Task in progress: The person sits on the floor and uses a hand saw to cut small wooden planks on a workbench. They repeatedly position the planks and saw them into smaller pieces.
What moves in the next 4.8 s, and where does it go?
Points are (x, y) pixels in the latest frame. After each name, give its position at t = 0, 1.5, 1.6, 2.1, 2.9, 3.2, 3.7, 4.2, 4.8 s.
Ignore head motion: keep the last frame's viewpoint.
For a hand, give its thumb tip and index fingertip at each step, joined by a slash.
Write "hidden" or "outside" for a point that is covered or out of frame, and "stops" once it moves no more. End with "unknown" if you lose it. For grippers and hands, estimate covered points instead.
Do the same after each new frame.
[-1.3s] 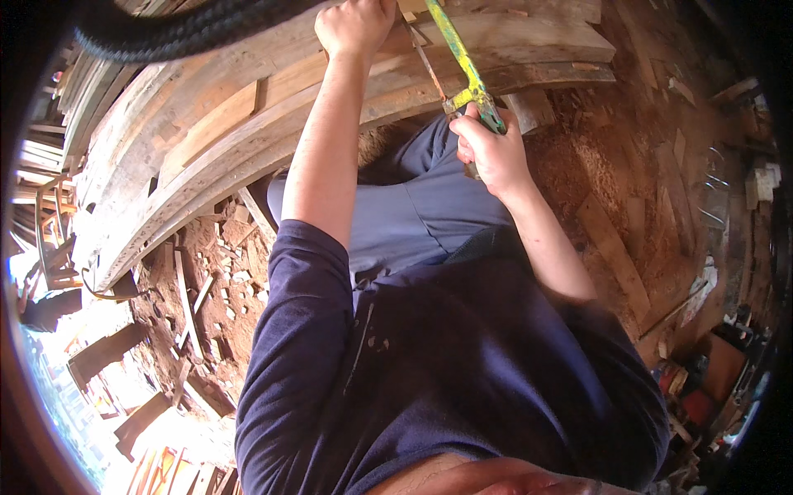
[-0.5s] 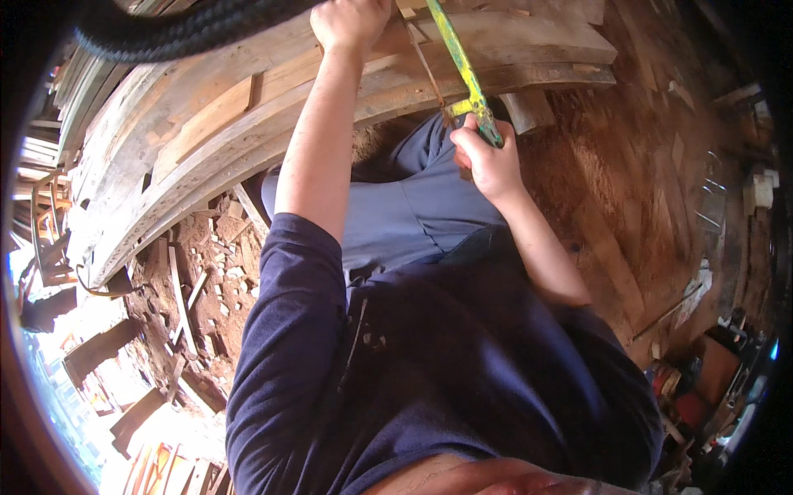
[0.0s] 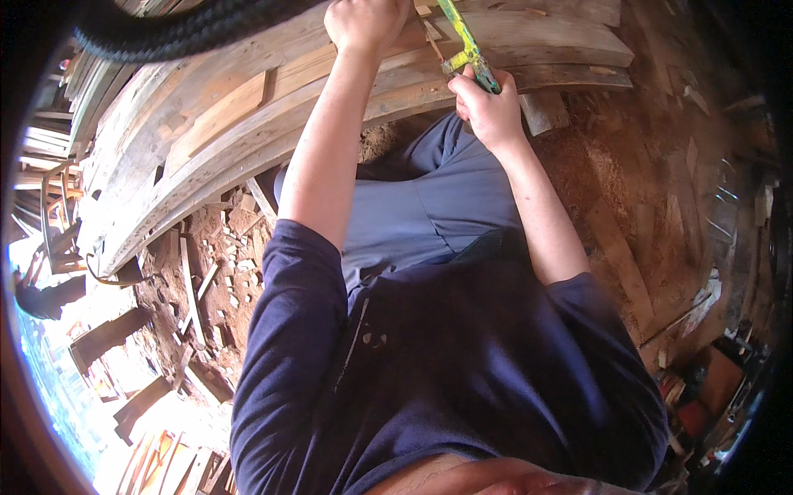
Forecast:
yellow-green hacksaw: (461, 31) (475, 60) (476, 51) (462, 40) (458, 38) (492, 60) (504, 55) (576, 39) (481, 33)
right hand: (451, 84)/(462, 93) (470, 133)/(488, 146) (471, 113)/(485, 127) (455, 107)/(463, 126) (455, 107)/(466, 121) (497, 148)/(513, 164) (518, 140)/(532, 158) (534, 105)/(552, 135) (468, 97)/(487, 117)

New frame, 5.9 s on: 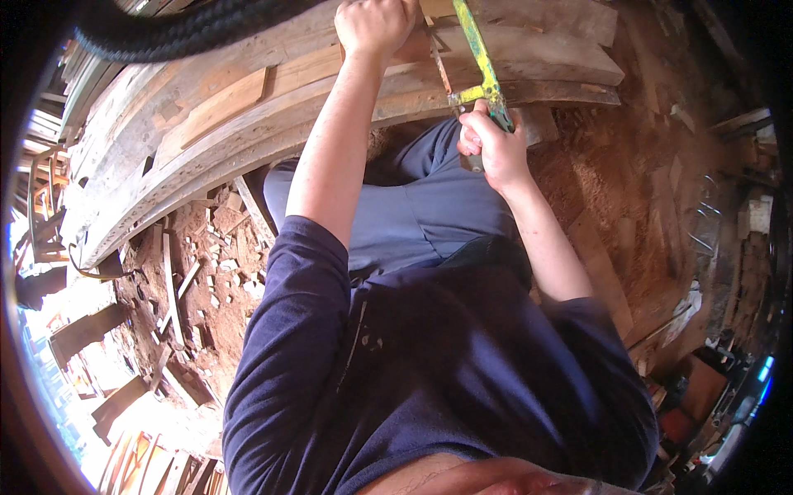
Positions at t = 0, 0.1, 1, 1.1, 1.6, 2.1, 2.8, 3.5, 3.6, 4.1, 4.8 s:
yellow-green hacksaw: (478, 52) (479, 52) (460, 53) (474, 57) (566, 35) (501, 2) (503, 29) (505, 20) (502, 11) (495, 0) outside
short wide notched wooden board: (413, 43) (413, 43) (408, 47) (410, 44) (411, 48) (410, 32) (396, 50) (400, 99) (355, 97) (341, 73) (330, 72)
left hand: outside/(393, 15) outside/(392, 16) outside/(392, 21) outside/(394, 19) outside/(399, 18) (431, 37)/(400, 22) (402, 58)/(395, 41) (403, 91)/(388, 67) (357, 82)/(342, 61) (353, 74)/(349, 58) (216, 8)/outside
right hand: (462, 111)/(479, 123) (462, 114)/(478, 127) (467, 140)/(480, 155) (481, 148)/(493, 162) (547, 83)/(557, 104) (475, 19)/(514, 30) (479, 10)/(502, 23) (484, 7)/(501, 17) (484, 10)/(502, 19) (485, 15)/(507, 21) (482, 16)/(502, 24)

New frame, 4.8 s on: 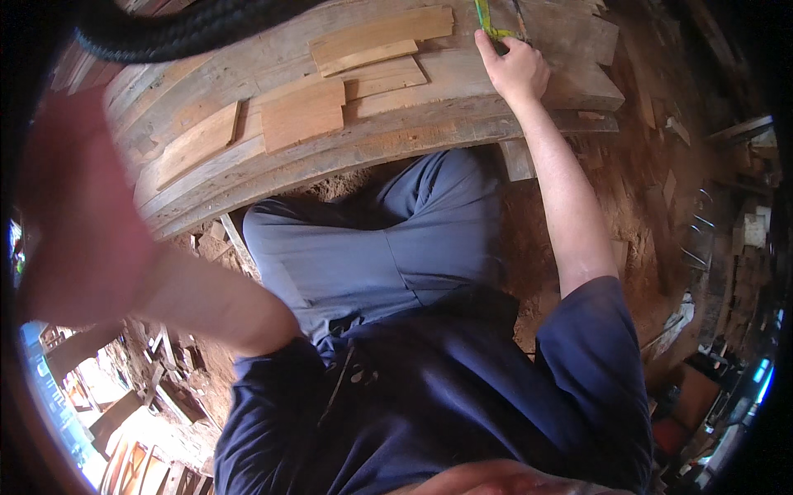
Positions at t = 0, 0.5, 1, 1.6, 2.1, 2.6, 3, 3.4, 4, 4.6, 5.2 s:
yellow-green hacksaw: (486, 15) (490, 22) outside outside outside outside outside (486, 8) (487, 13) (488, 13) (497, 38)
left hand: (117, 129)/(143, 37) (320, 494)/(348, 480) outside (230, 472)/(226, 443) (230, 453)/(253, 420) (165, 357)/(182, 322) (362, 81)/(355, 81) (423, 48)/(418, 32) (422, 52)/(414, 42) (397, 32)/(391, 6) (163, 368)/(133, 330)

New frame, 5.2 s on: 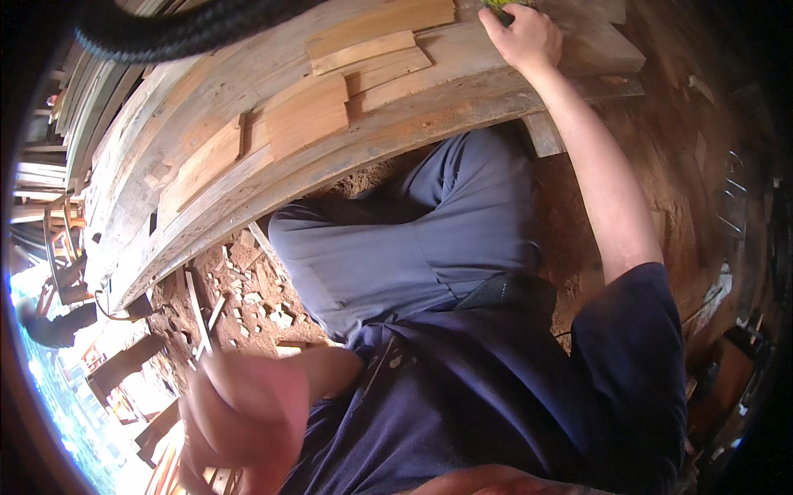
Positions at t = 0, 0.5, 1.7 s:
left hand: (188, 394)/(155, 363) outside (318, 163)/(286, 136)

